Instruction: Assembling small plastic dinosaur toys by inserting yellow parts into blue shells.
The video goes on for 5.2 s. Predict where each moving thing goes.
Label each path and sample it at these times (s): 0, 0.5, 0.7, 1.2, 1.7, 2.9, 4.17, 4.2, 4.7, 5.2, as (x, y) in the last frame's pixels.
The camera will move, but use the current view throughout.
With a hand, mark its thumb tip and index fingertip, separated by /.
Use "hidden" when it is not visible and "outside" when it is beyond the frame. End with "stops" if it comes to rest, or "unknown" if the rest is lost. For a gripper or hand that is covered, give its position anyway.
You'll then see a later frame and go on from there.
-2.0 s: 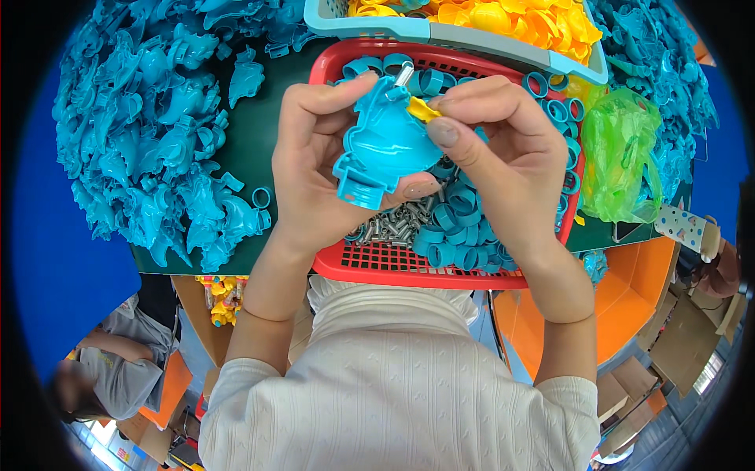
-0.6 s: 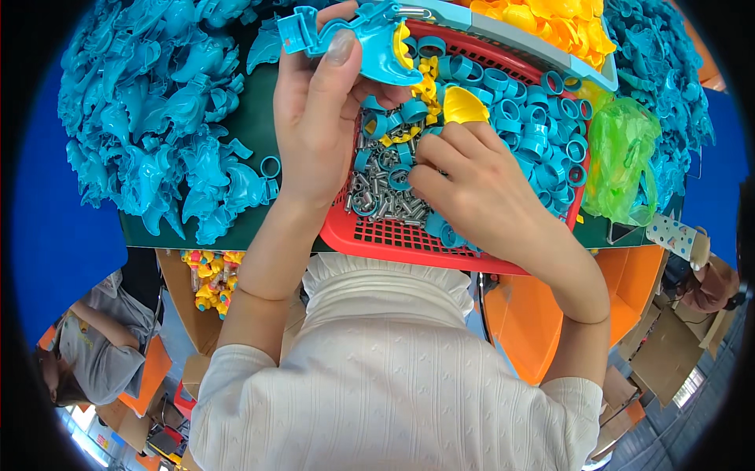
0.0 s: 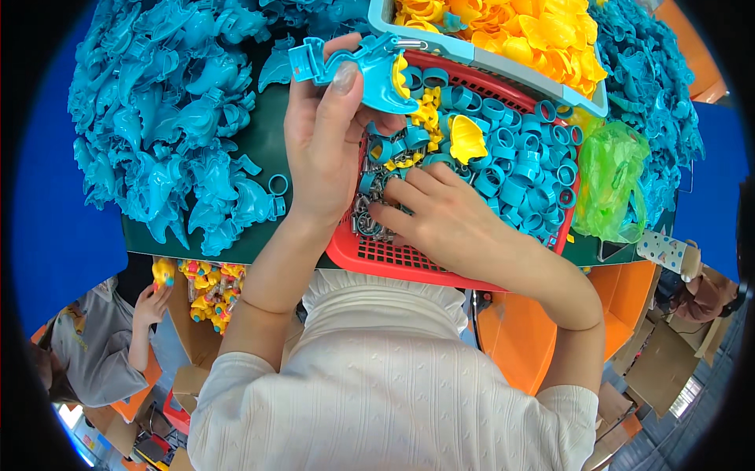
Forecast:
blue dinosaur shell half with metal pin: (363, 71) (358, 70) (365, 70) (365, 71) (370, 75) (377, 80) (402, 89) (400, 89) (409, 96) (441, 152)
yellow spine strip: (400, 78) (396, 76) (403, 78) (403, 80) (406, 85) (417, 92) (436, 106) (433, 106) (442, 118) (474, 177)
yellow belly piece: hidden hidden hidden hidden hidden hidden hidden hidden (588, 46) (520, 105)
blue dinosaur shell half: (451, 22) (451, 22) (451, 22) (453, 26) (490, 2) (527, 165) (527, 165) (527, 165) (527, 165) hidden
left hand: (344, 71)/(354, 41) (346, 69)/(353, 40) (348, 70)/(354, 41) (353, 68)/(359, 40) (353, 72)/(359, 45) (379, 85)/(377, 47) (404, 93)/(397, 55) (404, 93)/(397, 55) (417, 109)/(407, 63) (458, 194)/(444, 119)
right hand: (403, 227)/(388, 213) (446, 166)/(439, 149) (486, 39)/(487, 28) (466, 23)/(474, 18) outside/(546, 23) (442, 194)/(434, 185) (531, 44)/(530, 28) (534, 48)/(536, 38) (625, 52)/(601, 34) (552, 93)/(517, 70)

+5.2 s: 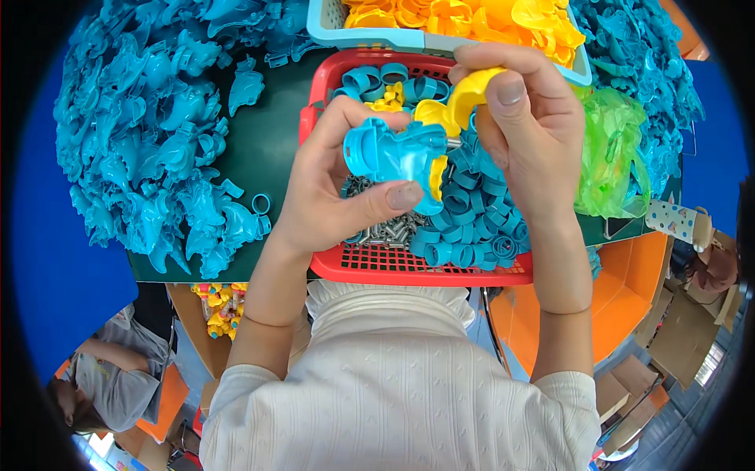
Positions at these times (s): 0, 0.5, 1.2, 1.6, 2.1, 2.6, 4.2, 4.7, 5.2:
blue dinosaur shell half with metal pin: (399, 155) (385, 137) (398, 156) (399, 153) (356, 128) (405, 125) (376, 124) (357, 109) (391, 109)
yellow spine strip: (438, 177) (427, 162) (435, 181) (436, 172) (433, 142) (428, 111) (385, 101) (387, 96) (390, 92)
yellow belly piece: (474, 92) (451, 115) (410, 116) (413, 117) (375, 98) (376, 124) (356, 139) (328, 114) (355, 116)
blue dinosaur shell half: hidden hidden hidden hidden hidden hidden (421, 115) (365, 76) (268, 52)
left hand: (420, 198)/(399, 119) (406, 174)/(383, 103) (401, 173)/(384, 111) (410, 169)/(397, 106) (399, 149)/(375, 78) (401, 149)/(388, 69) (397, 163)/(370, 88) (352, 108)/(341, 69) (389, 125)/(373, 81)
right hand: (506, 71)/(468, 52) (472, 109)/(472, 88) (436, 123)/(455, 120) (446, 118)/(442, 99) (426, 122)/(420, 73) (436, 129)/(437, 100) (428, 172)/(437, 76) (399, 123)/(399, 57) (265, 25)/(272, 12)

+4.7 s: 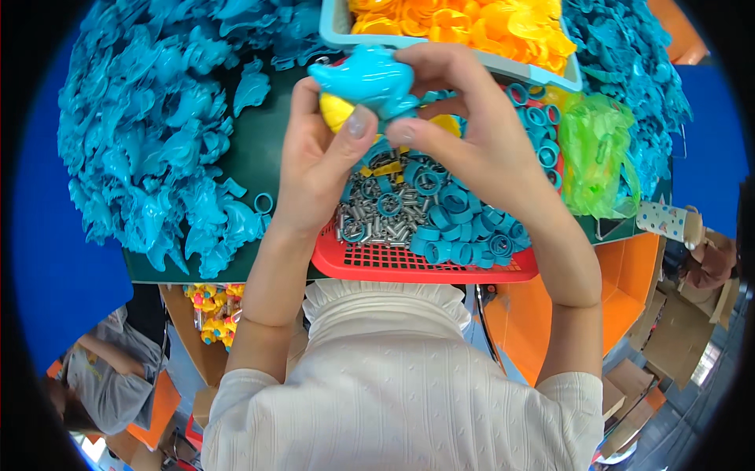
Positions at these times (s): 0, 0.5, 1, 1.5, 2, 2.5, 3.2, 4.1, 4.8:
blue dinosaur shell half with metal pin: (363, 108) (395, 109) (388, 111) (406, 117) (387, 132) (375, 90) (398, 108) (403, 123) (407, 132)
yellow spine strip: (393, 97) (395, 94) (396, 90) (414, 97) (406, 109) (393, 70) (419, 82) (426, 91) (421, 144)
yellow belly piece: (336, 113) (362, 115) (357, 115) (363, 121) (345, 133) (360, 115) (400, 139) (402, 149) hidden
blue dinosaur shell half: (368, 80) (272, 55) (262, 120) stops
matching blue dinosaur shell half: hidden hidden hidden (610, 36) (434, 91) (455, 95) (444, 116) (439, 130) (412, 159)
left hand: (361, 106)/(347, 72) (395, 123)/(378, 84) (392, 119)/(380, 86) (392, 135)/(399, 82) (370, 162)/(390, 83) (382, 129)/(356, 50) (420, 167)/(392, 73) (421, 170)/(411, 86) (426, 185)/(397, 109)
right hand: (403, 122)/(404, 61) (278, 25)/(283, 14) (601, 67)/(602, 57) (626, 57)/(626, 27) (443, 129)/(445, 57) (485, 114)/(454, 58) (444, 151)/(439, 68) (434, 167)/(444, 70) (420, 188)/(419, 120)

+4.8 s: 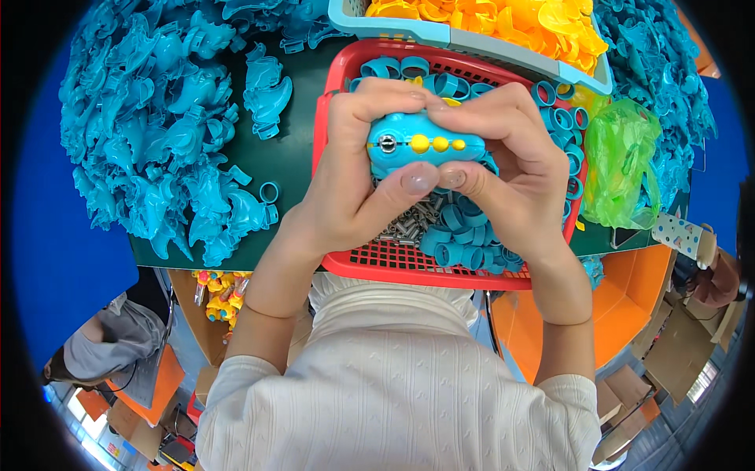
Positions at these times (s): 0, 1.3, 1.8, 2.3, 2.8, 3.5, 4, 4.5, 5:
blue dinosaur shell half with metal pin: (422, 130) (405, 132) (407, 152) (406, 163) (402, 143) (422, 165) (424, 182) (413, 151) (408, 153)
matching blue dinosaur shell half: (427, 160) (408, 162) (421, 178) (417, 189) (407, 171) (441, 187) (443, 195) (423, 177) (415, 183)
left hand: (440, 190)/(413, 104) (429, 198)/(411, 96) (450, 207)/(439, 100) (444, 234)/(434, 117) (432, 222)/(437, 121) (450, 208)/(451, 118) (453, 219)/(455, 139) (438, 228)/(441, 123) (441, 236)/(442, 125)
right hand: (434, 192)/(436, 117) (456, 180)/(458, 116) (452, 183)/(485, 120) (455, 207)/(476, 134) (449, 206)/(463, 141) (476, 178)/(487, 151) (478, 197)/(492, 169) (475, 208)/(472, 127) (463, 219)/(473, 140)

